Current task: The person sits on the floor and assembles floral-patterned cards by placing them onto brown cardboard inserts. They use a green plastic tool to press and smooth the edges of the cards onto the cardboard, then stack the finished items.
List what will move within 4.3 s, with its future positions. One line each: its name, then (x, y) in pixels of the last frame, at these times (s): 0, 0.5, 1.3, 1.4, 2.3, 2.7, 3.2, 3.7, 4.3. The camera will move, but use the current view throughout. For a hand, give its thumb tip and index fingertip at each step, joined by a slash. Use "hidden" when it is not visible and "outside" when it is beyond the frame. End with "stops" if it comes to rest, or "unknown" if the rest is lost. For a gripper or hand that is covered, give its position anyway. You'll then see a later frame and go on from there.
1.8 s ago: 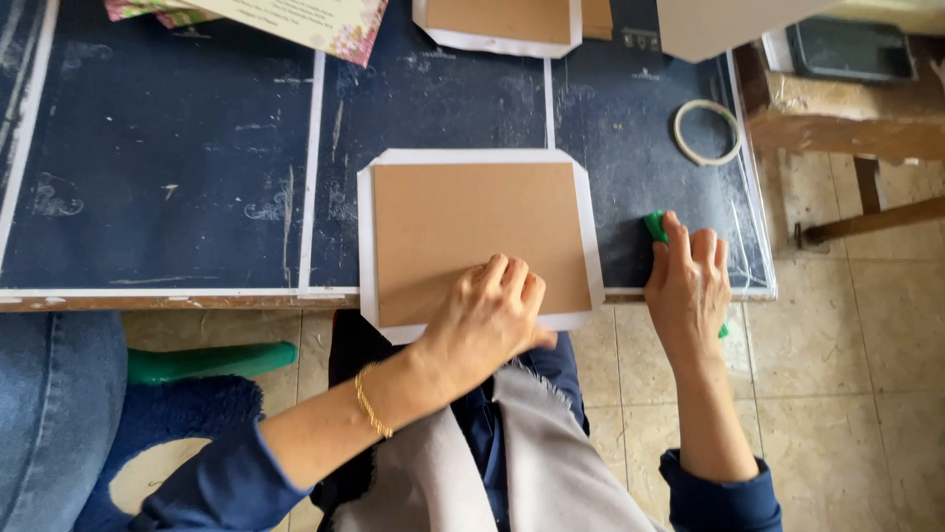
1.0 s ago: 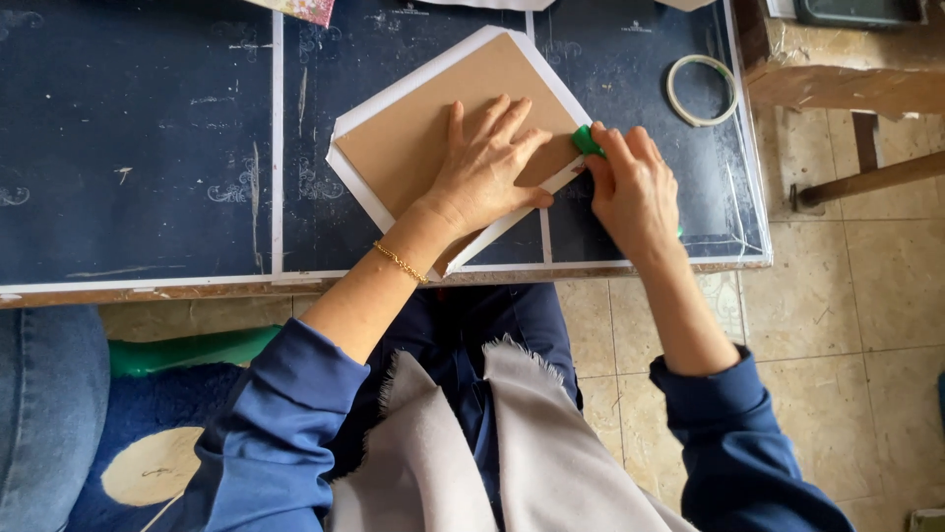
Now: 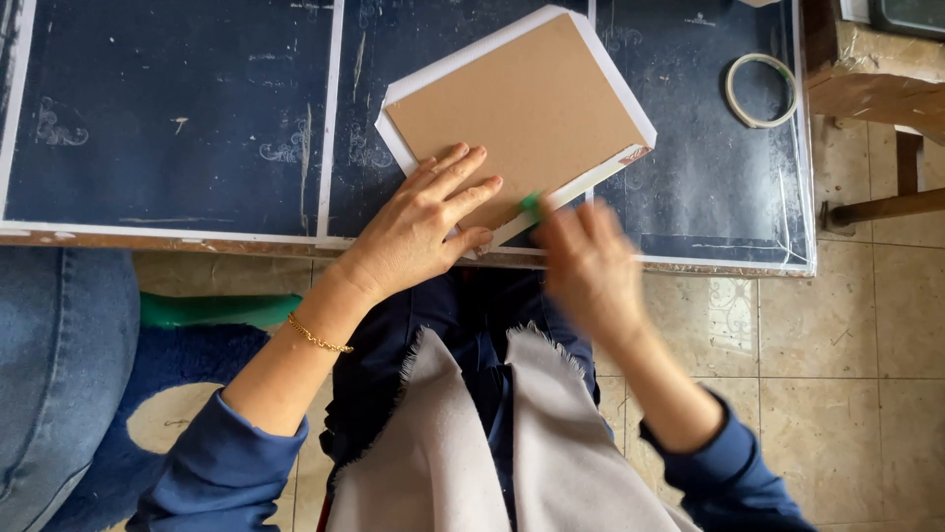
floral card wrapped on brown cardboard: (515, 129) (522, 118) (514, 162) (514, 158) (505, 104) (506, 108) (518, 121) (540, 200) (539, 130)
green plastic tool: (576, 245) (501, 297) (675, 234) (671, 222) (682, 194) (675, 189) (596, 280) (699, 268) (688, 216)
left hand: (493, 232)/(499, 182) (461, 127)/(463, 86) (559, 289)/(564, 241) (569, 289)/(575, 221) (561, 222)/(570, 157) (544, 212)/(551, 169) (460, 69)/(468, 37) (535, 282)/(537, 257) (594, 208)/(592, 124)
right hand: (556, 216)/(556, 188) (471, 295)/(456, 259) (611, 254)/(633, 230) (615, 244)/(632, 216) (636, 170)/(649, 135) (623, 179)/(639, 144) (522, 285)/(546, 230) (649, 269)/(658, 252) (641, 202)/(646, 171)

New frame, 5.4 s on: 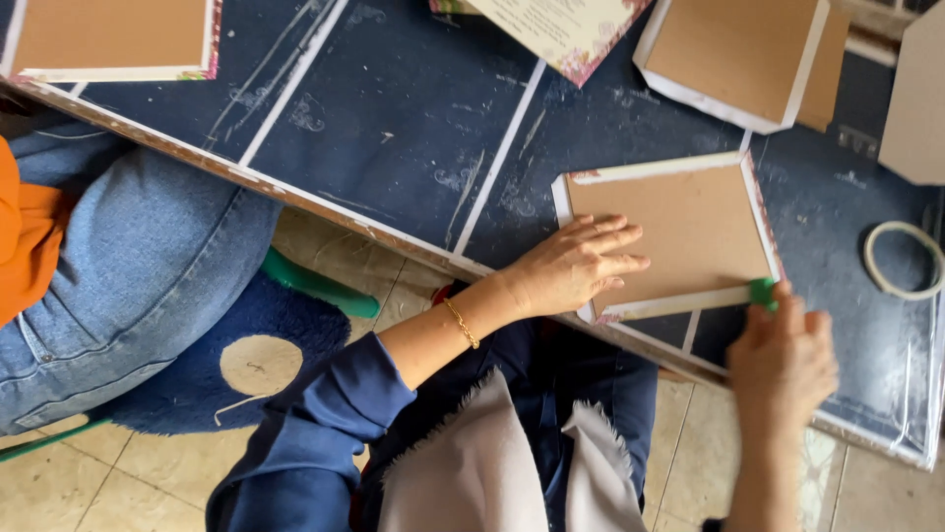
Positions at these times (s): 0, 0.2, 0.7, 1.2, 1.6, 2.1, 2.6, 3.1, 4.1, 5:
floral card wrapped on brown cardboard: (669, 236) (674, 231) (677, 272) (646, 263) (639, 205) (634, 203) (731, 186) (657, 256) (627, 233) outside
green plastic tool: (783, 347) (622, 366) (722, 413) (759, 361) (773, 348) (764, 323) (645, 379) (622, 324) (811, 261) (811, 261)
left hand: (615, 279)/(647, 263) (639, 233)/(643, 247) (621, 364)/(631, 286) (651, 388)/(667, 320) (670, 313)/(689, 248) (643, 281)/(660, 256) (689, 108)/(691, 111) (604, 354)/(607, 328) (617, 341)/(629, 357) (414, 31)/(415, 57)
right hand: (742, 315)/(760, 287) (596, 336)/(603, 294) (702, 379)/(699, 358) (704, 371)/(732, 334) (738, 309)/(754, 280) (718, 294)/(734, 268) (617, 348)/(623, 314) (603, 293)/(592, 269) (835, 200)/(857, 205) outside

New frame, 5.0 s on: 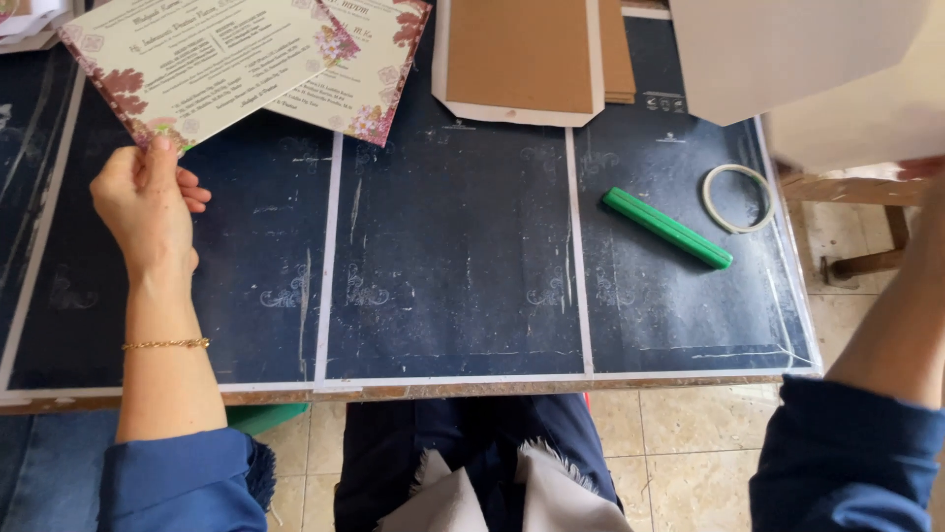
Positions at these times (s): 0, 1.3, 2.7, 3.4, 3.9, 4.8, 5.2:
floral card wrapped on brown cardboard: (199, 52) (224, 42) (229, 43) (199, 101) stops
green plastic tool: (666, 228) (666, 228) (666, 228) (772, 181) (794, 173) (639, 221) (639, 221)
thin roll of tape: (737, 198) (737, 198) (737, 198) (737, 198) (737, 198) (889, 147) (878, 111)
white sheet with clipped corners: (871, 103) (918, 161) (908, 148) (885, 145) (896, 148) (902, 139) (944, 153)
left hand: (162, 140)/(179, 166) (171, 139)/(189, 160) (208, 133)/(211, 149) (767, 165)/(784, 164) (804, 136)/(813, 124) (902, 175)/(908, 180) (875, 120)/(898, 110)
right hand: (931, 132)/(903, 131) (833, 200)/(826, 189) (848, 191)/(864, 190) (825, 188)/(817, 190) (868, 169)/(812, 178) (868, 199)/(868, 202) (926, 195)/(933, 193)

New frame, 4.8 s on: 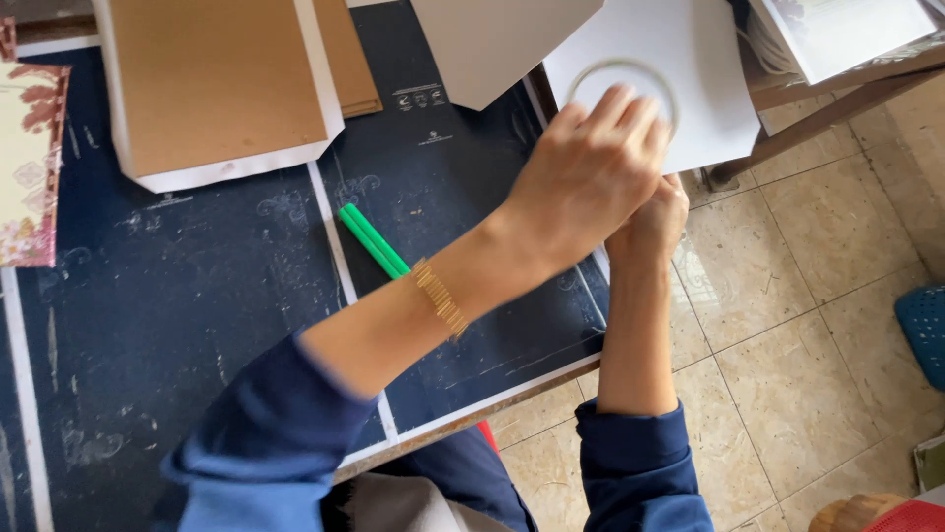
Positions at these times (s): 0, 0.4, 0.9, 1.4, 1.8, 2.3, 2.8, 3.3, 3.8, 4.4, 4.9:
green plastic tool: (393, 263) (393, 263) (393, 263) (393, 263) (386, 280) (554, 302) (546, 345) (435, 377) (452, 348) (445, 481) (483, 368)
thin roll of tape: (622, 106) (645, 47) (650, 44) (651, 35) (616, 57) (616, 57) (616, 57) hidden hidden hidden hidden
white sheet with clipped corners: (657, 81) (692, 89) (672, 98) (658, 126) stops
floral card wrapped on brown cardboard: (219, 77) (219, 77) (219, 77) (219, 77) (224, 94) (300, 355) (291, 284) (281, 294) (274, 298) (324, 357) (312, 386)
left hand: (633, 139)/(637, 144) (639, 60)/(657, 45) (620, 64)/(641, 44) (638, 79)/(670, 57) (275, 169)/(223, 113) (407, 523)/(319, 428) (392, 373)/(357, 355) (379, 385)/(329, 356) (313, 405)/(312, 368) (238, 392)/(208, 369) (368, 514)/(344, 438)
right hand: (632, 161)/(639, 159) (673, 148)/(683, 141) (672, 157)/(667, 164) (737, 162)/(809, 158) (373, 297)/(346, 250) (542, 311)/(530, 290) (517, 335)/(504, 305) (389, 383)/(371, 358) (418, 351)/(405, 315) (416, 473)/(403, 460) (447, 422)/(449, 389)

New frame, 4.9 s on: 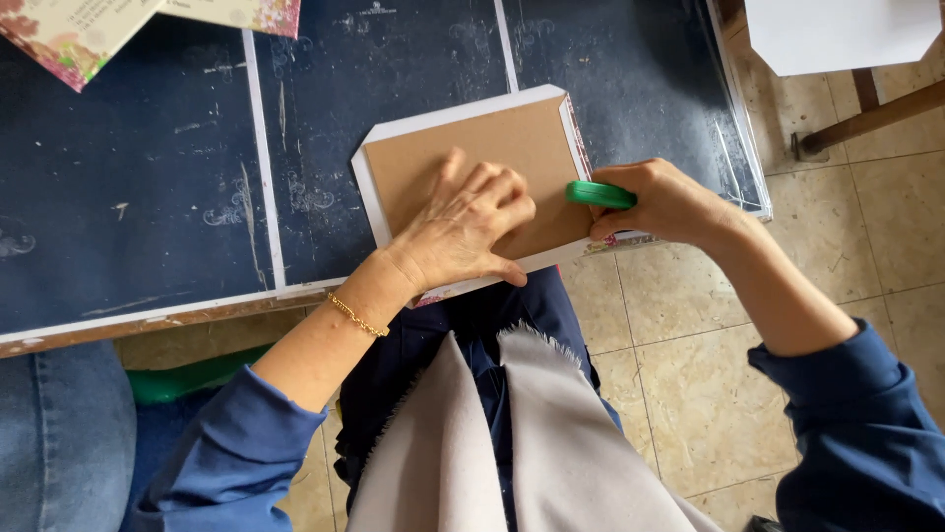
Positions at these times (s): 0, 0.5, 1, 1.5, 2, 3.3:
green plastic tool: (628, 199) (638, 150) (550, 231) (493, 285) (600, 272) (600, 183)
floral card wrapped on brown cardboard: (475, 192) (465, 131) (462, 128) (466, 127) (488, 173) (463, 112)
left hand: (526, 289)/(513, 225) (540, 186)/(519, 108) (483, 229)/(472, 169) (432, 133)/(437, 110) (511, 273)/(510, 240) (512, 213)/(505, 146)
right hand: (592, 237)/(597, 210) (607, 128)/(603, 98) (513, 217)/(501, 184) (458, 274)/(441, 241) (584, 261)/(571, 244) (581, 169)/(567, 131)

